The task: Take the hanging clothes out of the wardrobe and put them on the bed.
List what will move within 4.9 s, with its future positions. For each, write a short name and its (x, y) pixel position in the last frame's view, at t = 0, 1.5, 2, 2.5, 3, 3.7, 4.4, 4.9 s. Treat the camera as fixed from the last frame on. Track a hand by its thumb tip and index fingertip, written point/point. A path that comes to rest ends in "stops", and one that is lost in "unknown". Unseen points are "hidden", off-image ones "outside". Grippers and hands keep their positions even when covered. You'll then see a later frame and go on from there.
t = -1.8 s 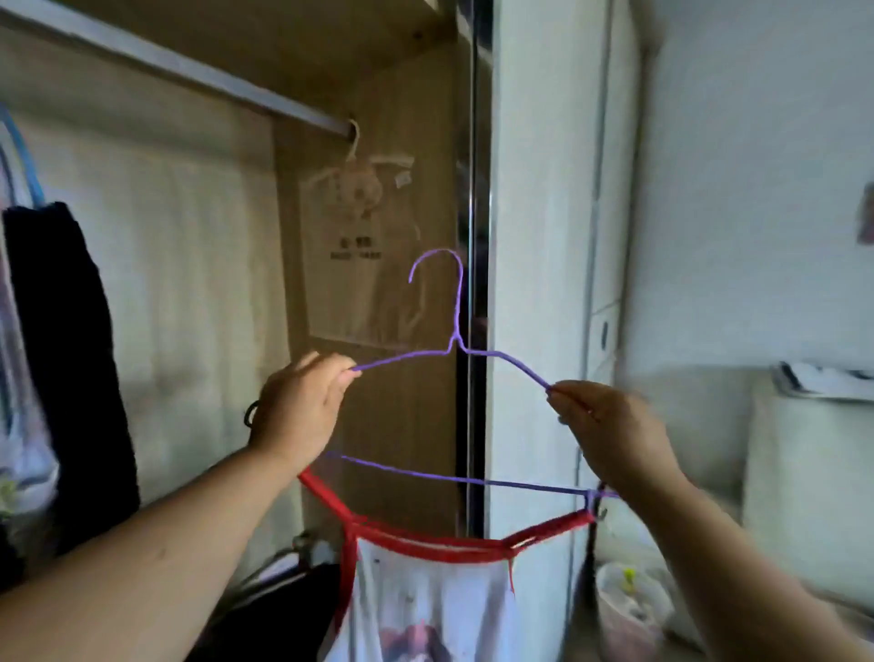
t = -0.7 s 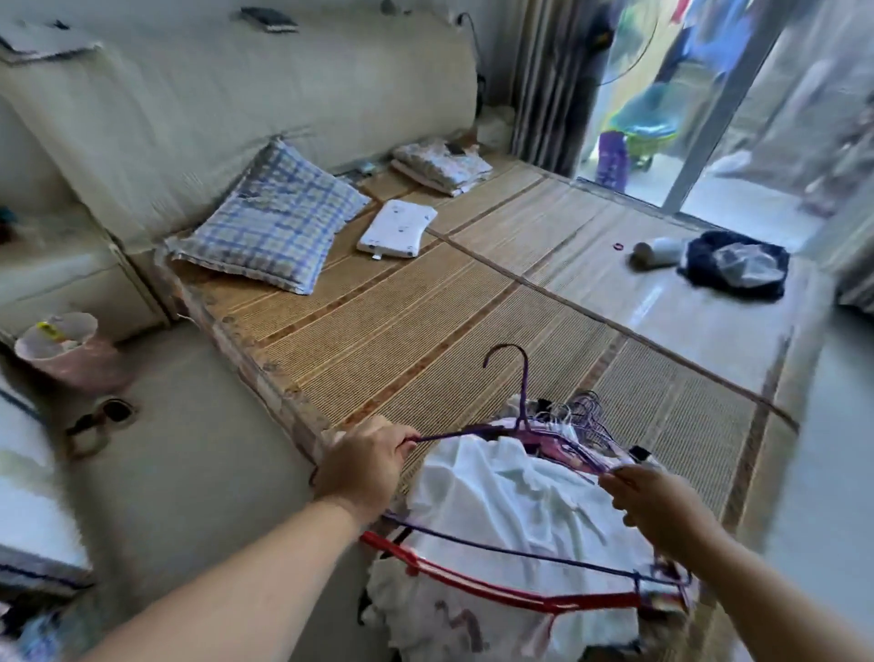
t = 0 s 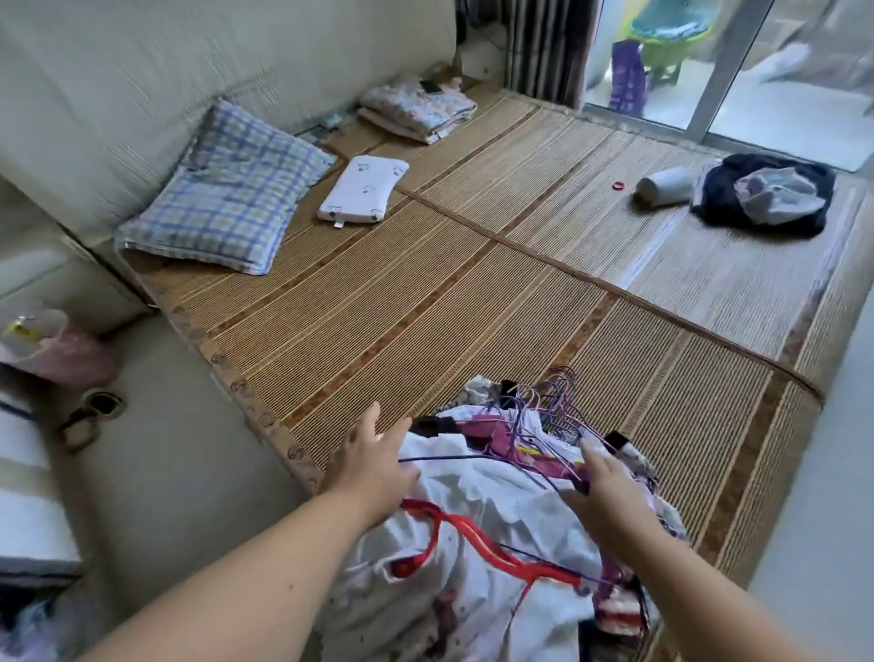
red-trimmed white camisole on purple hanger: (451, 587) hidden hidden hidden hidden hidden hidden (516, 656)

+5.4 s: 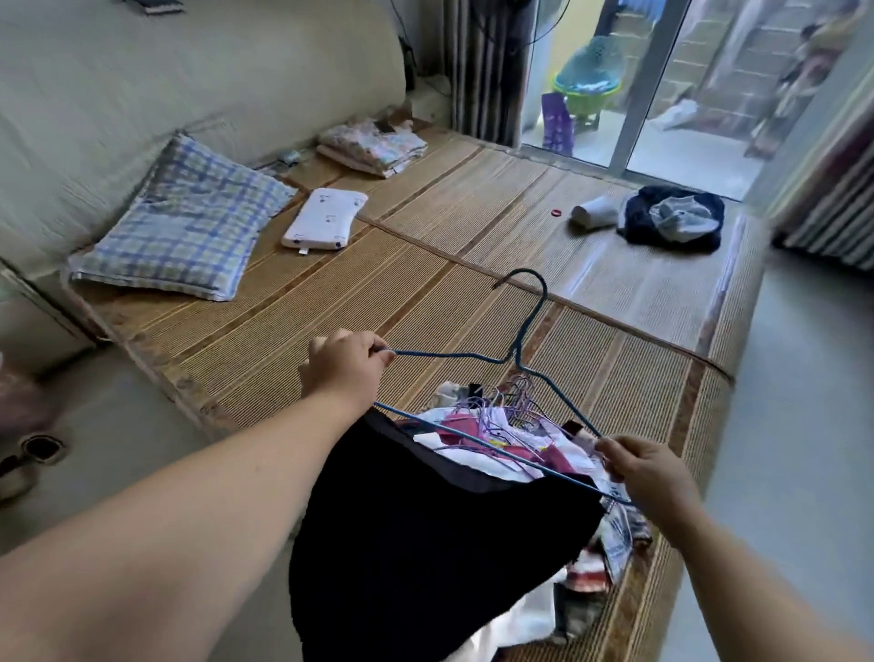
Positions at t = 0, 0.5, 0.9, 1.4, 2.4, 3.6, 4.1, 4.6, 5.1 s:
black shorts on blue hanger: (430, 546) (434, 536) (396, 525) stops
left hand: (389, 342)/(386, 346) (419, 370)/(401, 343) (333, 415)/(318, 379) outside unknown
right hand: (597, 441)/(590, 455) (566, 425)/(566, 422) (400, 405)/(399, 387) outside unknown

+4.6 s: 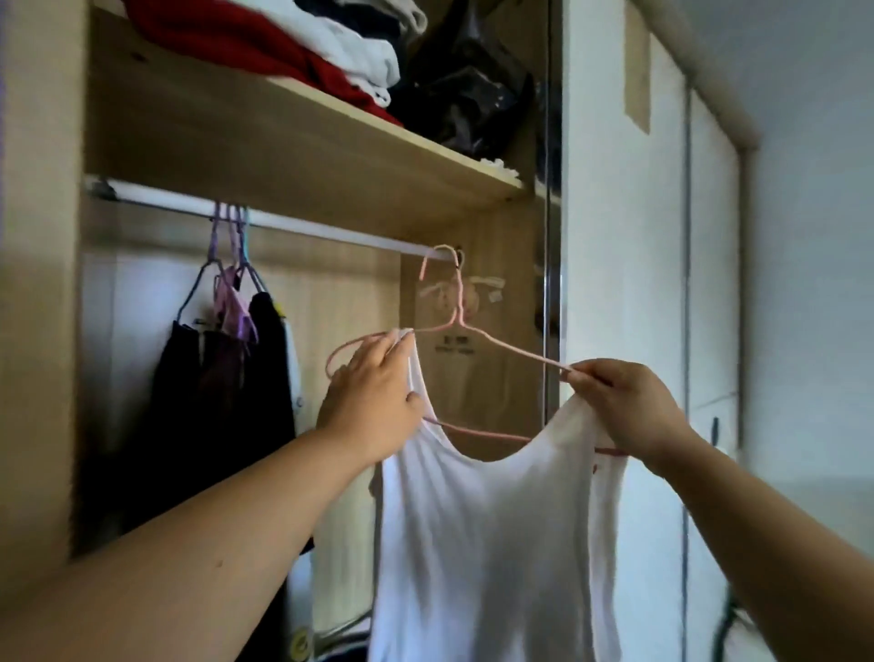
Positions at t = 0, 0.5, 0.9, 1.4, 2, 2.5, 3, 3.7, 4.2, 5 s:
white tank top on pink hanger: (492, 539) outside hidden hidden hidden hidden hidden hidden hidden hidden
maroon striped shorts on purple hanger: hidden hidden hidden hidden hidden hidden hidden hidden (198, 406) (241, 400)
left hand: (409, 386)/(407, 324) (491, 660)/outside outside unknown
right hand: (565, 368)/(554, 387) outside unknown

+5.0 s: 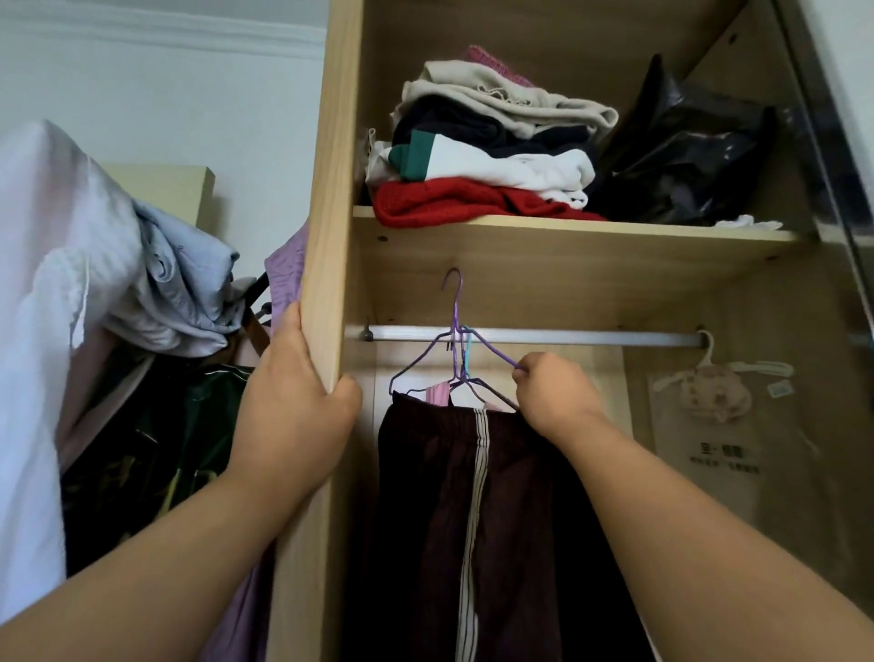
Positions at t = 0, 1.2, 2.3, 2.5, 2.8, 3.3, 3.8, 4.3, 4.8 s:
pink floral dress on purple hanger: (438, 394) (438, 394) (438, 394) (438, 394) (438, 394) (438, 394) (438, 394) (438, 394) (440, 534)
left hand: (347, 375)/(303, 293) outside unknown

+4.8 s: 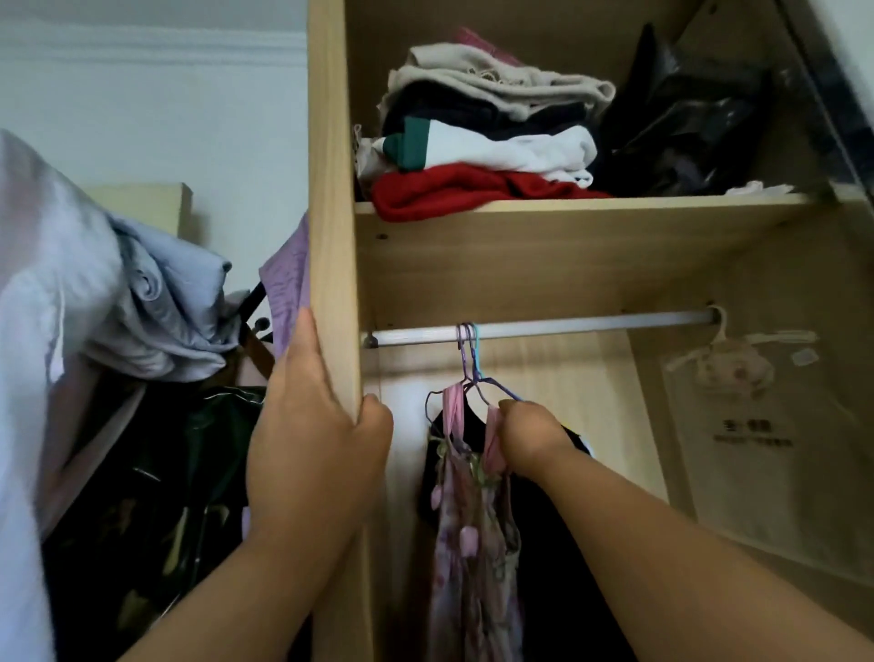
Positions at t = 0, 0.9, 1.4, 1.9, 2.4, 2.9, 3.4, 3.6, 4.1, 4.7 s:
pink floral dress on purple hanger: (475, 546) (539, 585) outside hidden hidden hidden hidden hidden hidden hidden
left hand: (370, 397)/(304, 298) (366, 402)/(308, 311) (776, 592)/(761, 562) unknown
right hand: (508, 429)/(502, 423) (618, 362)/(629, 390) outside unknown

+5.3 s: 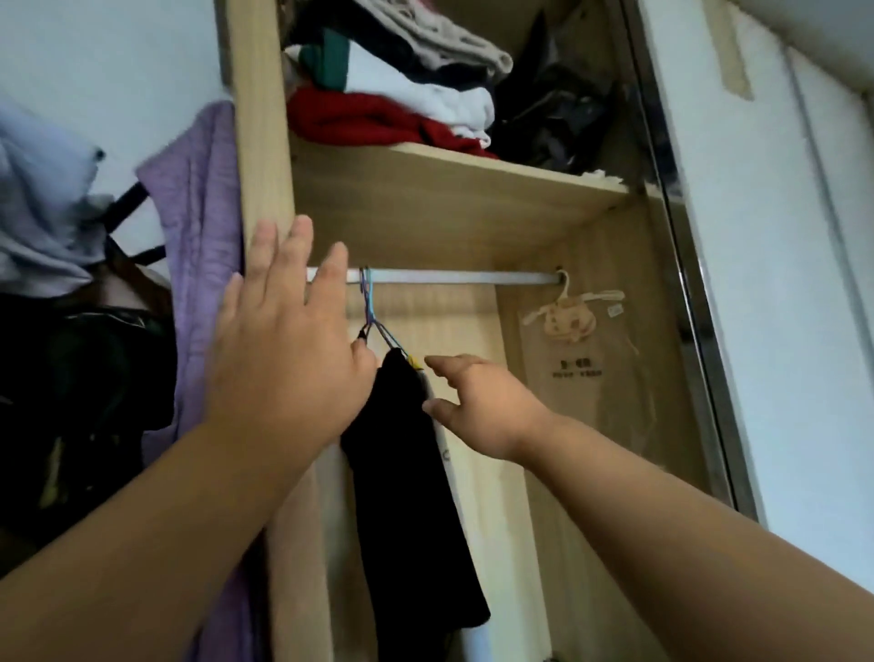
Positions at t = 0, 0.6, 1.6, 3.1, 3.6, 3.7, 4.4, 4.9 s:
black T-shirt on purple hanger: (410, 512) (417, 471) (616, 563) hidden hidden hidden hidden hidden
left hand: (356, 344)/(335, 250) (307, 343)/(294, 242) (488, 416)/(474, 342) unknown
right hand: (424, 401)/(422, 354) (416, 364)/(413, 367) (634, 398)/(656, 417) unknown

